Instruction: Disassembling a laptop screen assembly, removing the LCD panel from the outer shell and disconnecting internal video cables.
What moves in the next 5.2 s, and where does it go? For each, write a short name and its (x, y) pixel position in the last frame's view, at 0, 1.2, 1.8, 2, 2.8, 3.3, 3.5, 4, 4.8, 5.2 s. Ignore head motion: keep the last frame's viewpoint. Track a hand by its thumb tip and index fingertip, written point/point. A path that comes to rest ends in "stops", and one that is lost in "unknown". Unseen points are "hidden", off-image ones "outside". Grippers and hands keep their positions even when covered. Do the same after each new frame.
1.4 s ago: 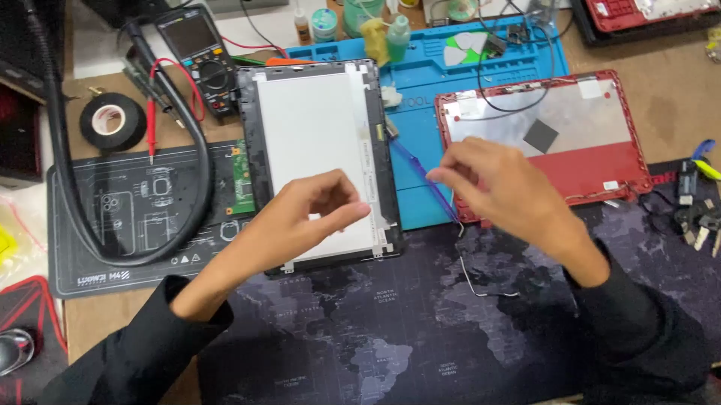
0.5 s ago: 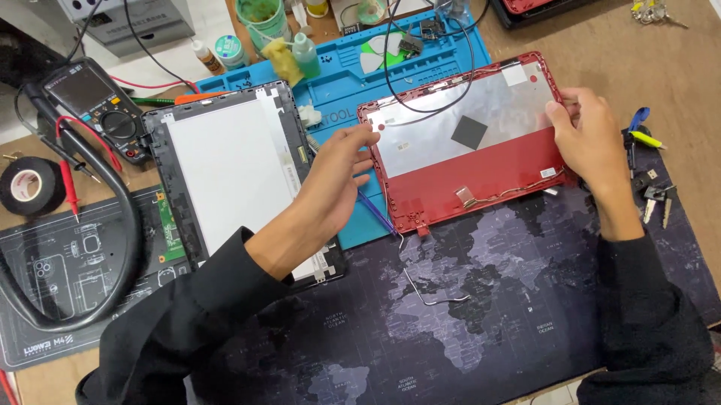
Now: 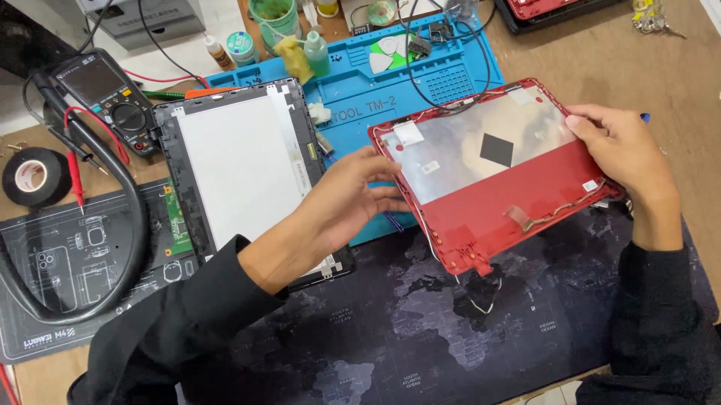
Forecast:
red laptop lid shell: (498, 173) (238, 234) (238, 215) (274, 201) (308, 211) (299, 216) (294, 222) (290, 230) (272, 246) (273, 289)
dark metal hinges: (430, 38) (430, 38) (430, 38) (430, 38) (460, 5) (429, 40) (432, 35) (474, 49) (421, 120) (394, 155)
left hand: (402, 166)/(407, 154) (101, 275)/(116, 230) (107, 229)/(141, 193) (153, 203)/(184, 174) (196, 196)/(218, 174) (188, 206)/(213, 184) (180, 215)/(207, 190) (172, 225)/(199, 200) (155, 247)/(174, 217) (165, 280)/(193, 255)
right hand: (574, 120)/(559, 117) (345, 165)/(351, 151) (468, 37)/(460, 44) (469, 17)/outside outside (414, 47)/(431, 37) (417, 34)/(427, 33) (482, 25)/(475, 27) (380, 132)/(398, 153) (375, 166)/(380, 150)

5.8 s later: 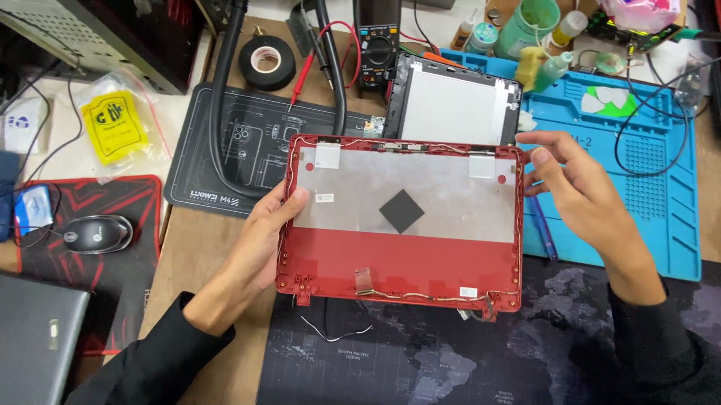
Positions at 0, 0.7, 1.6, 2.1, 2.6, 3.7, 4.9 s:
red laptop lid shell: (401, 222) (383, 203) (302, 200) (292, 174) (294, 174) (139, 217) outside
left hand: (305, 190)/(323, 174) (289, 177)/(304, 161) (193, 196)/(217, 176) (188, 161)/(206, 144) (188, 160)/(211, 140) outside/(36, 229) outside
right hand: (537, 152)/(516, 142) (496, 153)/(489, 125) (400, 153)/(402, 110) (387, 144)/(396, 102) (393, 148)/(403, 103) (236, 152)/(224, 98) (8, 292)/outside

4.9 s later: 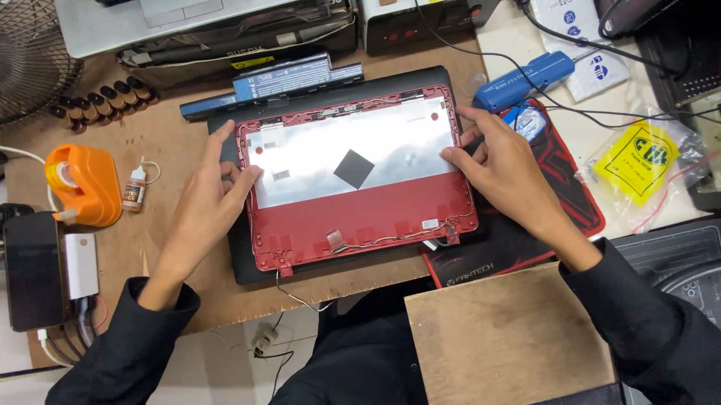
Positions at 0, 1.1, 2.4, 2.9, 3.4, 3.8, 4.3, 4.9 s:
red laptop lid shell: (356, 178) (431, 171) stops
left hand: (255, 168)/(233, 124) (371, 153)/(374, 131) outside outside outside outside outside outside
right hand: (448, 152)/(455, 110) (497, 185)/(502, 140) outside outside outside outside outside outside

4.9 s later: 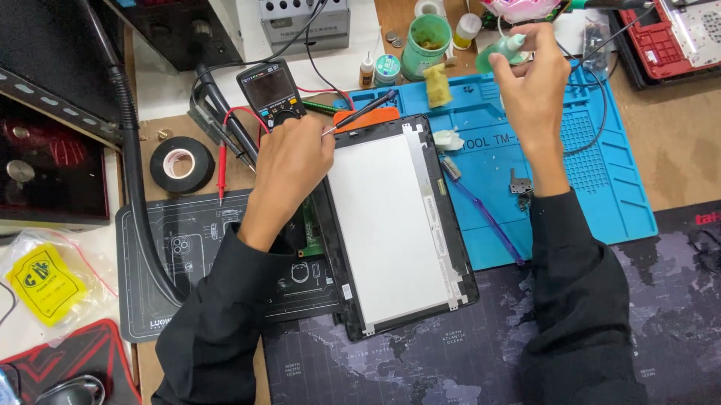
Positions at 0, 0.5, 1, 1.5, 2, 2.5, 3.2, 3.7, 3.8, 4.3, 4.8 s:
LCD panel in black bezel: (388, 227) (389, 241) (387, 241) (387, 241) (386, 239) (389, 235) (314, 280) (307, 284) stops
black screwdriver with blue cap: (363, 111) (352, 91) (368, 88) (366, 96) (342, 187) (330, 215) (260, 290) (254, 296) (258, 295) (288, 293) (279, 231)
small bottle of green liquid: (499, 54) (478, 50) (464, 44) stops
yellow sponge: (437, 85) (437, 85) (436, 85) (468, 102) (461, 111) stops
flat orange box: (367, 118) (367, 118) (367, 118) (367, 118) (367, 118) (367, 118) (367, 118) (367, 118) (367, 118) (370, 136) (392, 201)
left hand: (316, 136)/(306, 151) (318, 123)/(295, 137) (328, 124)/(335, 102) (327, 128)/(328, 134) (321, 222)/(330, 223) (317, 257)/(344, 258) (252, 332)/(287, 336) (246, 335)/(280, 337) (246, 333)/(277, 338) (266, 332)/(301, 342) (270, 272)/(304, 286)
right hand: (496, 52)/(512, 35) (470, 49)/(488, 36) (436, 75)/(459, 71) (464, 108)/(487, 88) (437, 227)/(452, 192) (431, 232)/(452, 194) (344, 257)/(353, 206) (366, 212)/(359, 175) (387, 175)/(378, 126) (394, 163)/(381, 106) (416, 230)/(396, 170)

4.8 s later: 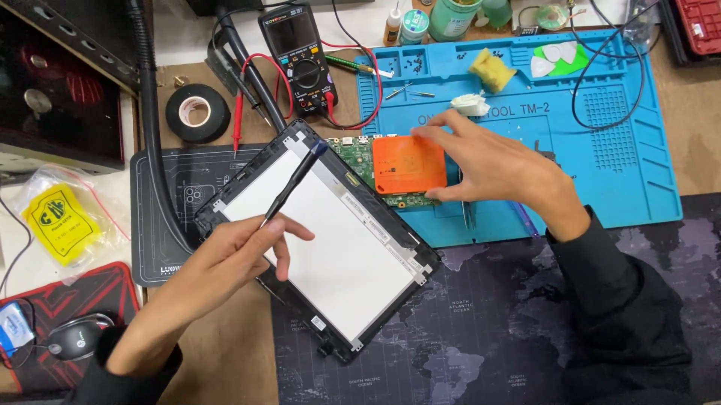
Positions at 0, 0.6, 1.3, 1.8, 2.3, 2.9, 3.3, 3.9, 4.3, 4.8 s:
black screwdriver with blue cap: (293, 183) (373, 58) (430, 98) (432, 132) (440, 137) (495, 78) (507, 51) (521, 54) stops
crumpled white tissue: (470, 106) (466, 102) (510, 100) stops
left hand: (282, 222)/(315, 242) (364, 114)/(393, 142) (380, 123)/(394, 134) (388, 137)/(393, 142) (392, 149)/(392, 157) (384, 103)/(380, 89) (381, 95)/(380, 88) (391, 101)/(389, 95) stops
right hand: (430, 198)/(414, 135) (468, 105)/(476, 91) (497, 71)/(476, 58) (436, 139)/(430, 138) (441, 143)/(443, 146) (496, 94)/(499, 87) (527, 56)/(513, 52) (539, 62)/(525, 56) stops

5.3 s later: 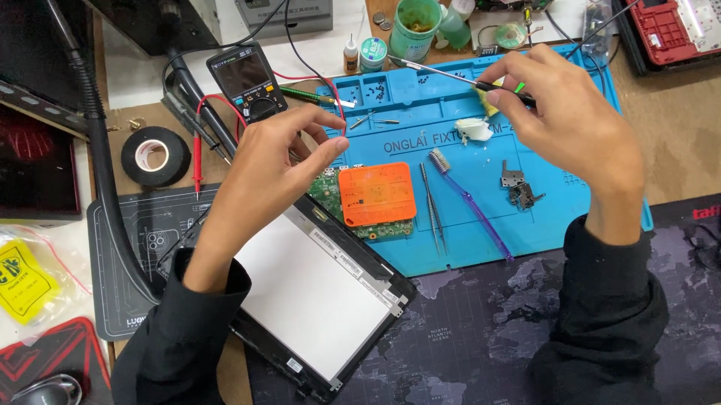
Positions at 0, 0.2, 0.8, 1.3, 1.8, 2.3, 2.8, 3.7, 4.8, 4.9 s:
black screwdriver with blue cap: (478, 84) (493, 88) (501, 94) (498, 97) (495, 98) (494, 97) (495, 97) (493, 98) (454, 148) (454, 147)
left hand: (344, 143)/(345, 134) (344, 142)/(343, 132) (344, 142)/(343, 134) (345, 142)/(344, 134) (344, 143)/(345, 134) (343, 141)/(341, 133) (344, 142)/(345, 133) (349, 144)/(349, 134) (380, 165)/(375, 159) (385, 162)/(377, 156)
right hand: (495, 93)/(484, 85) (509, 98)/(501, 88) (509, 112)/(514, 97) (505, 113)/(509, 98) (500, 114)/(507, 102) (499, 113)/(508, 102) (500, 113)/(508, 100) (502, 110)/(507, 99) (488, 150)/(461, 145) (483, 152)/(459, 147)

